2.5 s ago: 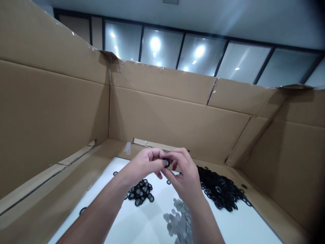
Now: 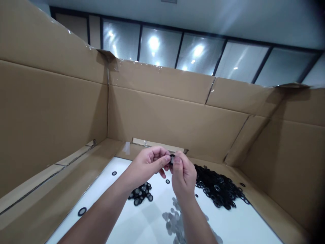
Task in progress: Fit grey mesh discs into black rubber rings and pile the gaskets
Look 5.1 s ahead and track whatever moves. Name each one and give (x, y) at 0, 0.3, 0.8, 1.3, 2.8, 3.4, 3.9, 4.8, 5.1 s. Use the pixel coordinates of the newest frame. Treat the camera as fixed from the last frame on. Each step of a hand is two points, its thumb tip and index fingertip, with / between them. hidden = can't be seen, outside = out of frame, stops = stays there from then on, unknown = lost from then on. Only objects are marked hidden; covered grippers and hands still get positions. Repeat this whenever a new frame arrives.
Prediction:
black rubber gasket with grey mesh centre: (172, 160) (171, 160) (169, 160) (173, 160) (163, 156) (165, 158) stops
left hand: (173, 156)/(171, 160) (171, 157)/(168, 162) (168, 153)/(163, 167) (170, 157)/(166, 169) (166, 154)/(161, 144) (168, 156)/(164, 146) (168, 155)/(163, 145) (170, 156)/(165, 147) (170, 156)/(165, 147)
right hand: (176, 155)/(172, 169) (177, 155)/(173, 168) (175, 155)/(171, 170) (177, 159)/(171, 170) (165, 160)/(163, 150) (164, 160)/(164, 144) (165, 160)/(163, 145) (163, 160)/(164, 142) (164, 159)/(164, 142)

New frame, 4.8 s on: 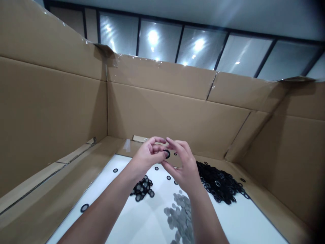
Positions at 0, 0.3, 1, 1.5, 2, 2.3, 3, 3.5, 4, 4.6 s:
black rubber gasket with grey mesh centre: (167, 154) (167, 154) (165, 153) (166, 154) (166, 154) (162, 150) (143, 172) hidden hidden hidden
black rubber ring: hidden hidden hidden hidden hidden hidden (202, 181) (185, 183) (171, 177) (168, 173)
left hand: (171, 153)/(166, 143) (171, 153)/(167, 144) (170, 151)/(165, 143) (170, 153)/(166, 144) (170, 153)/(166, 144) (164, 148)/(160, 141) (143, 177)/(145, 176) (169, 186)/(168, 182) (172, 179)/(166, 182) (169, 175)/(163, 177)
right hand: (165, 157)/(166, 138) (165, 156)/(165, 139) (165, 158)/(164, 140) (165, 156)/(164, 139) (163, 155)/(164, 138) (170, 154)/(178, 134) (202, 183)/(201, 180) (187, 181)/(185, 182) (171, 209)/(169, 207) (174, 197)/(172, 201)

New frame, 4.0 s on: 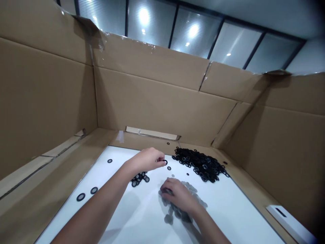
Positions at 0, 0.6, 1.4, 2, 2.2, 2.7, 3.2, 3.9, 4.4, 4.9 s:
black rubber ring: (165, 163) (163, 159) (161, 132) (163, 136) (164, 136) (166, 137) (168, 139) (161, 149) (165, 150) (163, 141)
grey mesh disc: hidden (166, 182) (163, 133) (164, 136) (165, 137) (166, 137) (168, 139) (161, 149) (165, 150) (163, 141)
left hand: (166, 164)/(160, 168) (163, 161)/(158, 163) (163, 135)/(162, 132) (163, 137)/(162, 138) (165, 138)/(164, 136) (163, 137)/(162, 143) (165, 140)/(161, 147) (161, 148)/(150, 158) (164, 149)/(152, 159) (162, 139)/(157, 149)
right hand: (165, 190)/(163, 189) (168, 180)/(166, 183) (167, 134)/(164, 135) (165, 136)/(167, 133) (165, 137)/(165, 132) (166, 135)/(164, 130) (168, 137)/(170, 124) (160, 146)/(158, 129) (164, 149)/(162, 131) (163, 138)/(164, 125)

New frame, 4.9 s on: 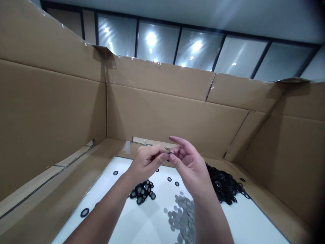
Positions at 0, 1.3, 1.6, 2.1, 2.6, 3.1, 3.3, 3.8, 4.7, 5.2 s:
black rubber ring: (169, 156) (167, 152) (167, 156) (168, 161) (170, 150) (168, 157) (170, 156) (167, 152) (168, 161) (162, 158)
grey mesh disc: (169, 156) (167, 152) (167, 156) (168, 161) (170, 150) (168, 157) (170, 156) (167, 152) (168, 161) (162, 158)
left hand: (168, 154)/(164, 164) (164, 153)/(163, 160) (165, 154)/(162, 161) (166, 158)/(160, 166) (166, 151)/(167, 158) (167, 155)/(163, 165) (169, 157)/(166, 165) (165, 153)/(164, 159) (170, 160)/(164, 165) (165, 159)/(158, 164)
right hand: (170, 153)/(170, 138) (168, 151)/(169, 137) (169, 154)/(171, 135) (168, 160)/(167, 140) (170, 148)/(170, 137) (171, 154)/(176, 131) (173, 152)/(178, 131) (171, 150)/(169, 143) (171, 152)/(176, 170) (166, 153)/(166, 170)

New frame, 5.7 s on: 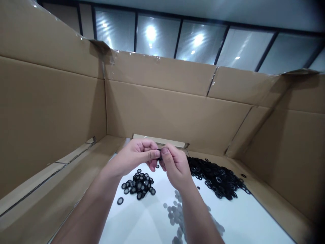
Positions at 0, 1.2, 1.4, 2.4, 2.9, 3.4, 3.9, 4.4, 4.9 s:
black rubber ring: (159, 155) (165, 154) (166, 154) (165, 154) (161, 153) (163, 152) (163, 148) (162, 153) (169, 150)
grey mesh disc: (159, 155) (166, 154) (166, 154) (165, 154) (161, 153) (163, 152) (163, 149) (162, 153) (169, 150)
right hand: (163, 149)/(166, 164) (173, 147)/(169, 162) (173, 146)/(169, 162) (171, 149)/(168, 169) (167, 150)/(167, 168) (166, 149)/(166, 159) (164, 145)/(164, 151) (163, 149)/(167, 159) (169, 146)/(174, 157)

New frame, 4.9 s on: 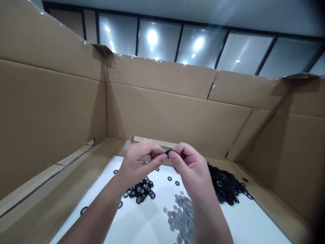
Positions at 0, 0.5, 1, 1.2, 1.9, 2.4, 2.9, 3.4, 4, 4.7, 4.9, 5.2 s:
black rubber ring: (169, 153) (168, 151) (165, 157) (169, 156) (166, 156) (166, 159) (166, 153) (163, 158) (164, 156) (165, 154) stops
grey mesh disc: (169, 154) (168, 152) (165, 158) (169, 156) (166, 157) (166, 159) (166, 153) (163, 158) (164, 156) (165, 154) stops
left hand: (164, 155)/(162, 159) (166, 154)/(164, 160) (161, 155)/(155, 167) (163, 156)/(161, 165) (163, 156)/(158, 168) (161, 156)/(156, 167) (166, 157)/(162, 166) (160, 160)/(151, 168) (161, 157)/(156, 168) (163, 155)/(160, 162) (163, 152)/(161, 153) (167, 151)/(164, 152)
right hand: (170, 150)/(174, 160) (169, 150)/(168, 155) (164, 154)/(167, 164) (167, 154)/(171, 163) (164, 154)/(167, 163) (164, 155)/(170, 165) (167, 149)/(167, 158) (164, 153)/(164, 164) (164, 153)/(167, 163) (166, 152)/(170, 162) (169, 148)/(166, 161) (169, 148)/(167, 158)

